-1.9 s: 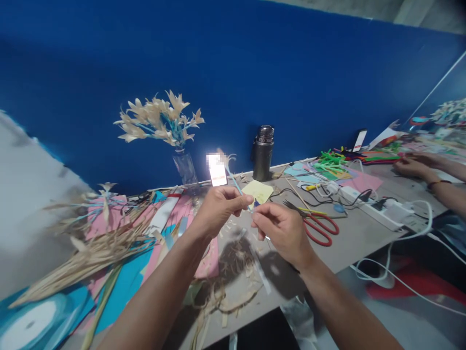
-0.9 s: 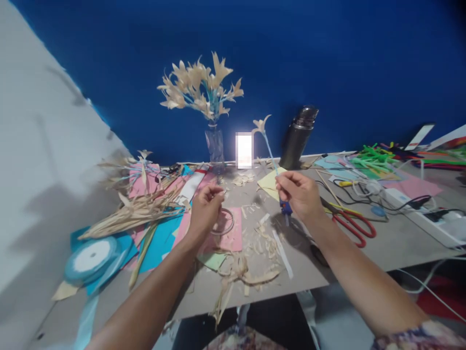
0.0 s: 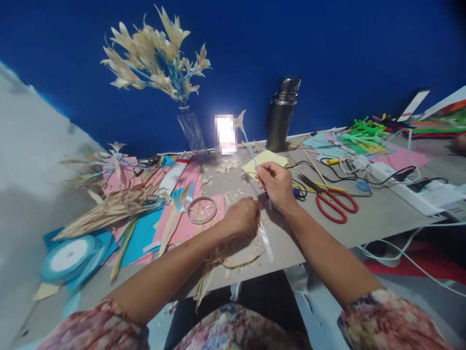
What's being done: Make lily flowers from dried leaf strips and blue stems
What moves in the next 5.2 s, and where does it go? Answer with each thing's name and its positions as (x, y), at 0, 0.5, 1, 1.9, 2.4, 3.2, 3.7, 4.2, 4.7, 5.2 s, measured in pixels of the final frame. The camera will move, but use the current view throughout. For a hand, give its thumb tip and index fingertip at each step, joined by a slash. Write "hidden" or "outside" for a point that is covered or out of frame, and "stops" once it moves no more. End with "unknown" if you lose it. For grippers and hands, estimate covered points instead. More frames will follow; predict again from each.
dried-leaf lily with blue stem: (248, 143) (240, 156) (230, 165) (220, 159) (225, 157) (224, 159) (222, 158) stops
whitish ribbon strip: (266, 241) hidden hidden hidden (250, 181) (252, 191) (251, 191) (252, 183) stops
left hand: (254, 219)/(257, 220) (231, 182)/(229, 180) (236, 181)/(233, 181) (239, 181)/(236, 187) (237, 180)/(236, 184) (235, 181)/(232, 187) (236, 183)/(231, 188) (232, 178)/(236, 181) (216, 174)/(220, 188) (222, 176)/(226, 194)
right hand: (256, 168)/(257, 173) (250, 173)/(251, 180) (237, 181)/(239, 189) (234, 187)/(234, 191) (230, 186)/(231, 192) (228, 194)/(233, 196) (229, 195)/(233, 198) (230, 193)/(235, 195) (230, 192)/(235, 194) (232, 190)/(236, 192)

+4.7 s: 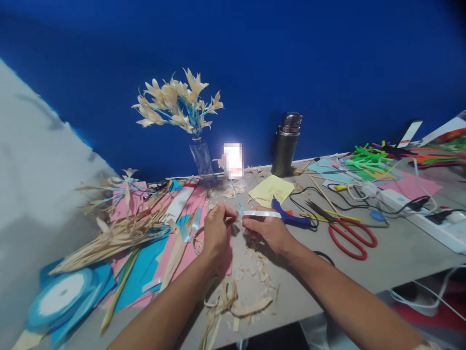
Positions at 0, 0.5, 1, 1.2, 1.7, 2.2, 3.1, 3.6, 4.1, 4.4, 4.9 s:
dried-leaf lily with blue stem: (231, 185) (231, 184) (226, 183) (226, 180) (208, 169) (213, 167) (222, 176) (237, 169) (207, 160) (211, 159) (238, 169)
whitish ribbon strip: (261, 213) (263, 213) (260, 215) (259, 214) hidden hidden (246, 246) (249, 245) (251, 240) stops
left hand: (226, 202)/(230, 217) (233, 204)/(236, 224) (246, 214)/(246, 217) (244, 212)/(242, 216) (235, 201)/(231, 206) (234, 201)/(231, 207) (232, 202)/(229, 204) (246, 209)/(245, 213) (229, 203)/(224, 208) (229, 212)/(225, 216) (258, 238)/(254, 246)
right hand: (241, 222)/(245, 223) (243, 219)/(247, 221) (245, 222)/(248, 225) (243, 221)/(245, 219) (248, 225)/(243, 215) (251, 212)/(252, 220) (240, 231)/(243, 235) (243, 222)/(247, 227) (248, 210)/(246, 211) (262, 200)/(243, 211) (279, 208)/(263, 215)

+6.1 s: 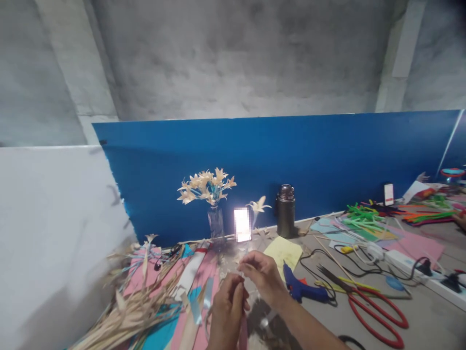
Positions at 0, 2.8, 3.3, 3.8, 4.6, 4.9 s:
dried-leaf lily with blue stem: (253, 226) (250, 283) (244, 251) (247, 232) (248, 239) (249, 234)
right hand: (240, 265)/(242, 269) (241, 281)/(239, 288) (241, 276)/(243, 282) (246, 271)/(245, 276) (246, 269)/(249, 274) (247, 266)/(248, 271)

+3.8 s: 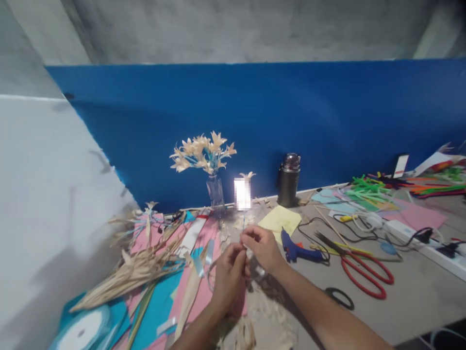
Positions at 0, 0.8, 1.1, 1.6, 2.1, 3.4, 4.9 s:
dried-leaf lily with blue stem: (245, 202) (246, 209) (247, 204) (263, 186) (209, 222) hidden hidden
left hand: (249, 249)/(247, 255) (251, 252)/(248, 255) (250, 251)/(248, 256) (250, 261)/(253, 266) (264, 284)/(273, 280) (251, 278)/(257, 290) (202, 283)/(206, 274)
right hand: (243, 238)/(242, 242) (243, 237)/(246, 241) (245, 234)/(245, 238) (254, 219)/(253, 223) (232, 237)/(231, 241) (308, 310)/(315, 337) unknown

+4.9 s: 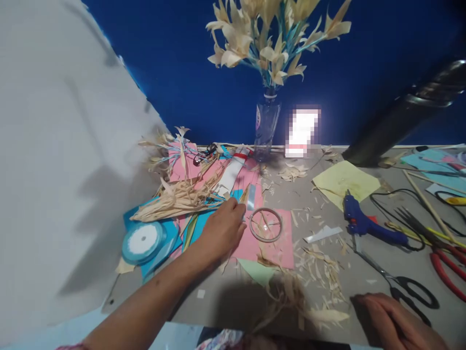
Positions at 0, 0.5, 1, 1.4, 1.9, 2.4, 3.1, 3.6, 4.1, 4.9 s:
light blue ribbon piece: hidden (249, 206) (246, 191) (244, 182) (281, 270) (254, 249) (309, 251) (309, 251) (309, 251) (311, 254)
light blue ribbon piece: (251, 196) (251, 196) (251, 196) (251, 196) (275, 286) (247, 265) (324, 270) stops
thin stem with dried-leaf tip: (326, 158) (326, 158) (326, 158) hidden hidden hidden hidden hidden (379, 136) (307, 237)
left hand: (243, 224)/(246, 216) (247, 196)/(246, 201) (251, 197)/(248, 194) (245, 183)/(240, 185) (283, 265)/(282, 270) (268, 245)/(259, 253) (321, 158)/(315, 166) (317, 157)/(314, 155) (368, 165)/(352, 163) (304, 257)/(292, 255)

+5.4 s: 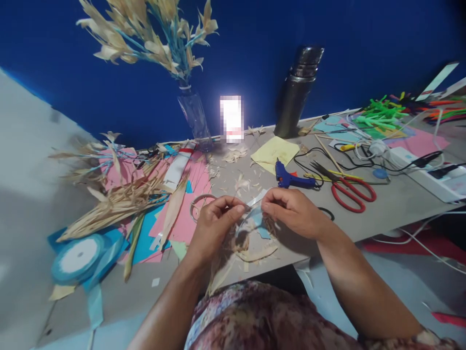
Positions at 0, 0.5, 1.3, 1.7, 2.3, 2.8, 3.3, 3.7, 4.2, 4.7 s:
light blue ribbon piece: (250, 211) (248, 214) (254, 160) (258, 160) (260, 162) (259, 161) (260, 159) (259, 159) stops
blue hot glue gun: (291, 179) (285, 177) (284, 172) (288, 174) (295, 179) (291, 176) (296, 176) (289, 175) (297, 163) (280, 176)
thin stem with dried-leaf tip: (231, 189) (243, 184) (256, 133) (259, 132) (258, 132) (261, 133) (260, 130) (261, 130) (257, 124) (262, 122)
left hand: (246, 207)/(243, 208) (257, 201)/(247, 206) (264, 151)/(253, 157) (266, 149)/(258, 157) (268, 148)/(261, 157) (268, 148)/(260, 157) (270, 146)/(260, 157) (269, 147)/(260, 156) (268, 142)/(256, 151) (274, 141)/(259, 152)
right hand: (263, 205)/(265, 213) (290, 182)/(290, 187) (295, 176)/(291, 167) unknown

